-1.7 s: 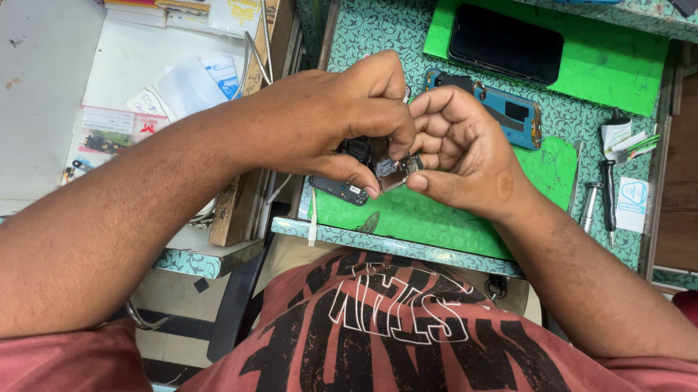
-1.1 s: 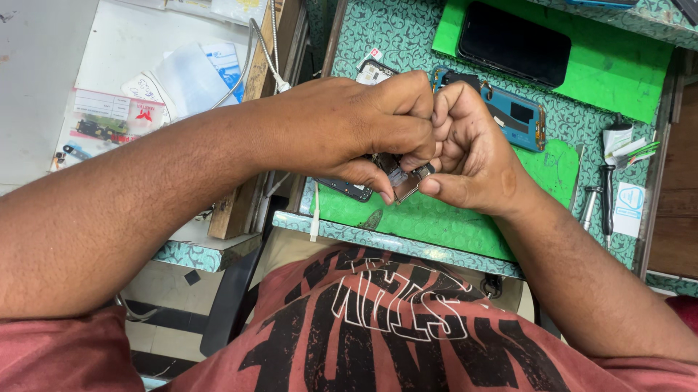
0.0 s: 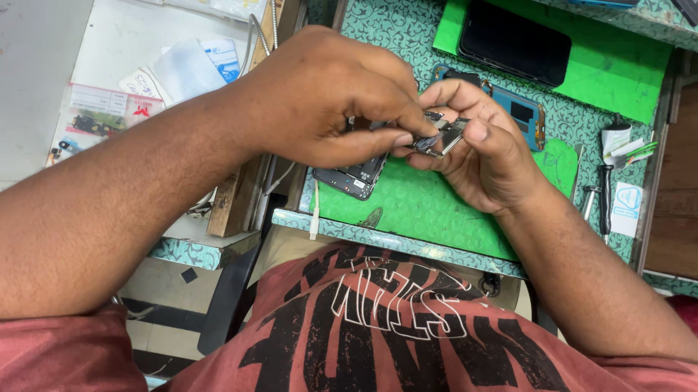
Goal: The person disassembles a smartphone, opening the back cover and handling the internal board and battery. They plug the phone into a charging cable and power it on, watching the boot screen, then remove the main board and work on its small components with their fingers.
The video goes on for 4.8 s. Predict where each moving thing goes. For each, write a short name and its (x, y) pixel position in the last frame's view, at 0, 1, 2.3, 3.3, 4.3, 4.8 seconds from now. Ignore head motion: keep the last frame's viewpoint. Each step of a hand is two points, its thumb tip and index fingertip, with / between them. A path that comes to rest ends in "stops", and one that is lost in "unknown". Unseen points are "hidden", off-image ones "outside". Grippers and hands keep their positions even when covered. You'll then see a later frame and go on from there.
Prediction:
phone main circuit board: (441, 133) (441, 117) (430, 121) (405, 124) (397, 133) (395, 137)
small metal shield cover: (428, 143) hidden (424, 131) (394, 121) (336, 155) hidden
left hand: (398, 147)/(420, 134) (405, 141)/(386, 128) (392, 119)/(401, 109) (379, 137)/(376, 115) (344, 147)/(339, 136) (354, 172)/(362, 174)
right hand: (468, 120)/(427, 100) (466, 106)/(417, 103) (454, 126)/(423, 86) (413, 157)/(414, 90) (409, 171)/(430, 101) (408, 174)/(434, 112)

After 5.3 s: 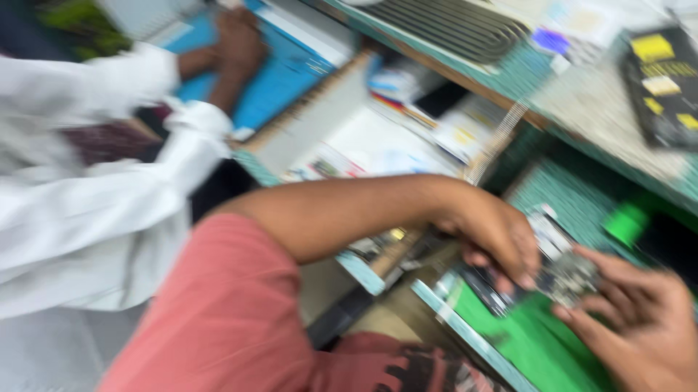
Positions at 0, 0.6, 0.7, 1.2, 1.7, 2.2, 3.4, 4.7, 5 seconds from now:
phone main circuit board: (570, 279) (551, 245) (550, 242) (550, 254) (549, 271) (553, 271) (567, 276) (566, 281) (561, 279)
left hand: (525, 285)/(520, 287) (518, 255)/(515, 263) (518, 257)/(514, 263) (523, 262)/(519, 264) (510, 276)/(504, 277) (512, 277)/(502, 275) (489, 345)/(539, 301) outside outside
right hand: (572, 312)/(613, 277) (546, 231)/(579, 206) (545, 228)/(578, 202) (530, 251)/(553, 211) (543, 305)/(599, 276) (544, 305)/(602, 275) (563, 306)/(609, 268) stops

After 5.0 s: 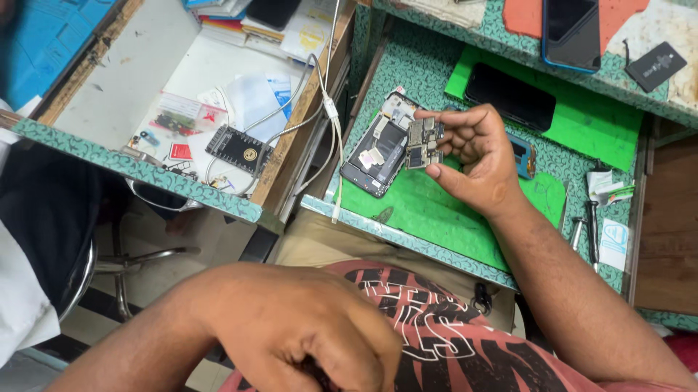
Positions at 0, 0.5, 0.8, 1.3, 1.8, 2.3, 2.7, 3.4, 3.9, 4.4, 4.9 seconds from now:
small metal shield cover: (371, 158) (371, 158) (371, 158) (371, 158) (371, 162) (370, 163) (374, 174) (394, 165) (389, 276) (369, 343) (372, 329)
left hand: outside (326, 254)/(339, 262) (354, 176)/(349, 147) (363, 175)/(356, 154) (361, 173)/(356, 151) (362, 173)/(359, 152) (364, 180)/(364, 169) (389, 171)/(388, 151) (380, 275)/(393, 255) (351, 355)/(381, 344) (354, 335)/(375, 329)

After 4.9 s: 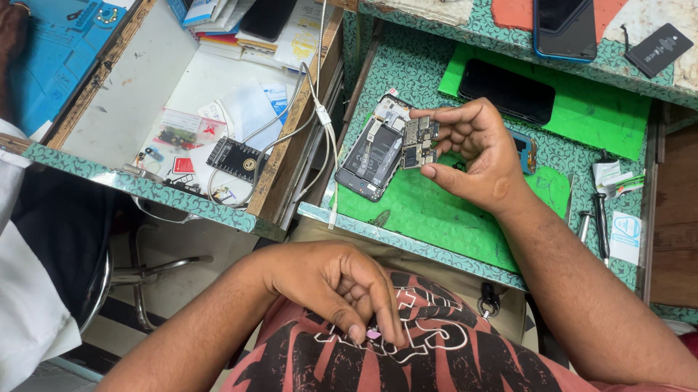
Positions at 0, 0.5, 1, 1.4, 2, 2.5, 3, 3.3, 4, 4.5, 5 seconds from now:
small metal shield cover: (373, 333) (391, 193) (395, 163) (400, 159) (383, 153) (391, 160) (399, 166) (404, 168) (404, 168) (404, 163) (403, 155)
left hand: (356, 340)/(378, 333) (391, 207)/(394, 173) (402, 182)/(403, 121) (408, 182)/(400, 109) (386, 163)/(385, 114) (390, 155)/(388, 147) (389, 150)/(391, 146) (395, 156)/(395, 151) (402, 158)/(400, 148) (406, 183)/(407, 151) (407, 176)/(405, 168)

